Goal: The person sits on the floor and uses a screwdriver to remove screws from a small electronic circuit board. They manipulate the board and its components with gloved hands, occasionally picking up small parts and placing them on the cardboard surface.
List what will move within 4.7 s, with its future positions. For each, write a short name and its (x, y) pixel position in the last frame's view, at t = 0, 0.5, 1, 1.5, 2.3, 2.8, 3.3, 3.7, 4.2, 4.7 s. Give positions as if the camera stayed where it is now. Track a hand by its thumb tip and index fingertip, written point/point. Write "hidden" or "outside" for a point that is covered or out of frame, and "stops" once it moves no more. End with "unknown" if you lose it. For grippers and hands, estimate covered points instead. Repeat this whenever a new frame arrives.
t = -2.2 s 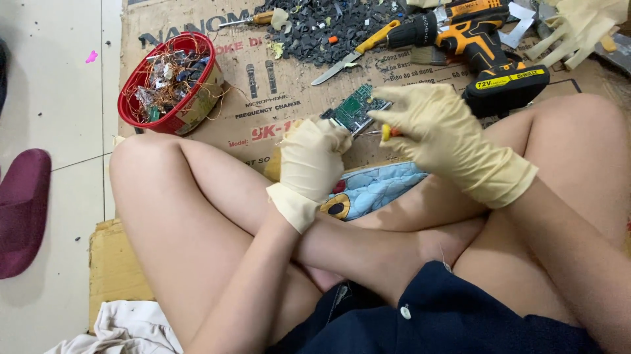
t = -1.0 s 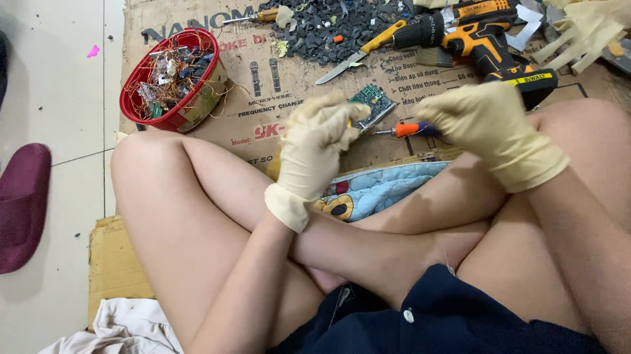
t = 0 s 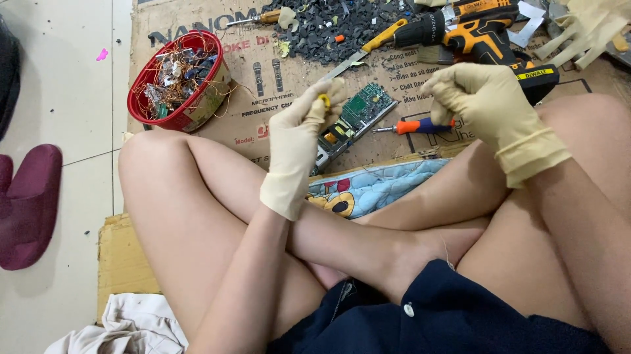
small yellow ring coil with copper wire: (323, 100) (319, 114) (348, 114) (372, 121) (357, 119) (383, 139) (385, 131) (382, 131) (369, 139) (376, 145)
left hand: (323, 100)/(328, 79) (334, 122)/(328, 97) (371, 115)/(361, 100) (395, 124)/(380, 105) (372, 125)/(360, 106) (406, 145)/(396, 121) (390, 138)/(390, 113) (395, 138)/(393, 120) (386, 145)/(381, 129) (390, 157)/(376, 148)
right hand: (430, 87)/(425, 91) (387, 108)/(367, 100) (364, 129)/(366, 151) (372, 125)/(373, 147) (369, 145)/(362, 143) (368, 156)/(364, 157) (376, 163)/(381, 169) (386, 154)/(384, 163) (388, 148)/(389, 142) (375, 161)/(376, 162)

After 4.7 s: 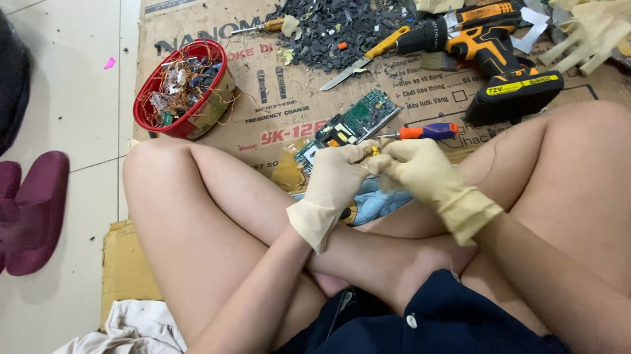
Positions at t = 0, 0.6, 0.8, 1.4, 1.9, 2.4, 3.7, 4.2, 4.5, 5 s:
small yellow ring coil with copper wire: (375, 150) (372, 129) (371, 120) hidden hidden hidden hidden hidden hidden (369, 121)
left hand: (388, 163)/(376, 153) (368, 145)/(361, 145) (378, 134)/(373, 126) (397, 120)/(384, 119) (412, 138)/(389, 129) (403, 123)/(395, 116) (368, 117)/(371, 129) (366, 108)/(364, 127) (370, 107)/(369, 101) (386, 145)/(373, 104)
right hand: (375, 166)/(375, 167) (348, 122)/(347, 121) (363, 103)/(364, 115) (402, 123)/(396, 113) (410, 89)/(417, 83) (435, 84)/(421, 97) (404, 122)/(437, 58) (465, 54)/(451, 53) (470, 59)/(460, 60) (376, 111)/(379, 110)

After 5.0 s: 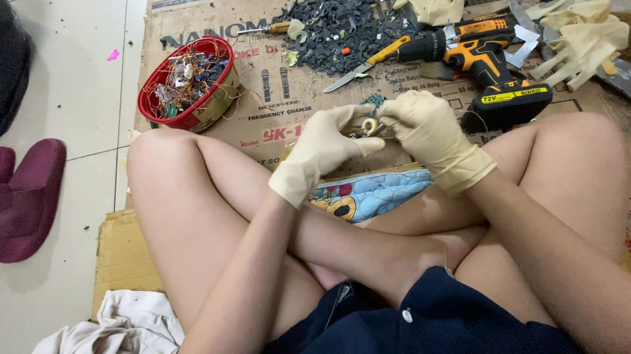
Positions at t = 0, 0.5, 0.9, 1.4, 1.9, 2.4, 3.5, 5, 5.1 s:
small yellow ring coil with copper wire: (370, 126) (382, 122) (408, 96) (385, 111) (379, 120) (317, 70) (323, 97) (359, 115) (359, 118)
left hand: (385, 149)/(374, 110) (402, 149)/(386, 109) (357, 111)/(372, 93) (398, 123)/(390, 95) (395, 129)/(392, 113) (326, 67)/(323, 56) (324, 99)/(325, 97) (371, 127)/(366, 109) (369, 132)/(364, 115)
right hand: (377, 116)/(380, 116) (394, 104)/(393, 106) (409, 95)/(408, 97) (384, 124)/(382, 116) (377, 126)/(375, 125) (375, 131)/(371, 132) (353, 111)/(342, 82) (371, 133)/(364, 132) (373, 133)/(364, 132)

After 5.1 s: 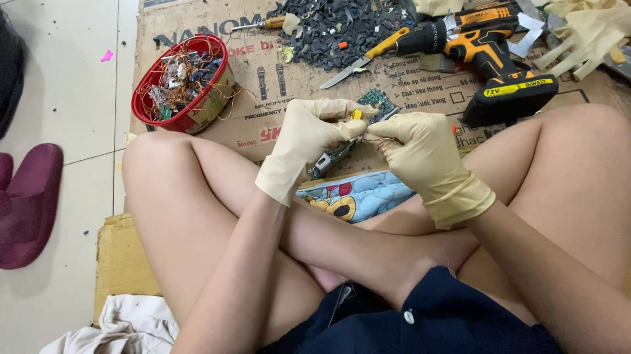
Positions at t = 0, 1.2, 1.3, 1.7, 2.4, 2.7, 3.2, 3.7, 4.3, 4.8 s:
small yellow ring coil with copper wire: (357, 115) (278, 76) (283, 74) (345, 98) (372, 119) (380, 117) (365, 102) (360, 99) hidden hidden
left hand: (368, 129)/(362, 112) (283, 83)/(284, 67) (289, 84)/(286, 63) (353, 103)/(343, 85) (379, 121)/(382, 110) (383, 126)/(385, 110) (375, 106)/(364, 91) (371, 102)/(374, 95) (390, 120)/(391, 127) (390, 123)/(392, 126)
right hand: (372, 131)/(363, 129) (517, 28)/(505, 29) (518, 26)/outside (351, 123)/(347, 124) (372, 141)/(365, 122) (372, 138)/(366, 143) (360, 111)/(358, 116) (365, 117)/(368, 106) (393, 107)/(384, 111) (400, 127)/(395, 124)

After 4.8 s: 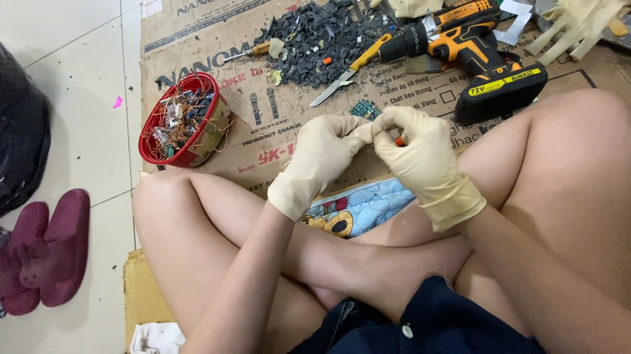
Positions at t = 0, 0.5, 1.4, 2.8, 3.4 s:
left hand: (370, 132)/(373, 133) (377, 122)/(369, 80) (378, 131)/(380, 118) (371, 133)/(361, 140) (351, 147)/(347, 140)
right hand: (379, 135)/(373, 133) (395, 118)/(391, 111) (383, 120)/(385, 132) (384, 119)/(381, 70) (396, 120)/(413, 99)

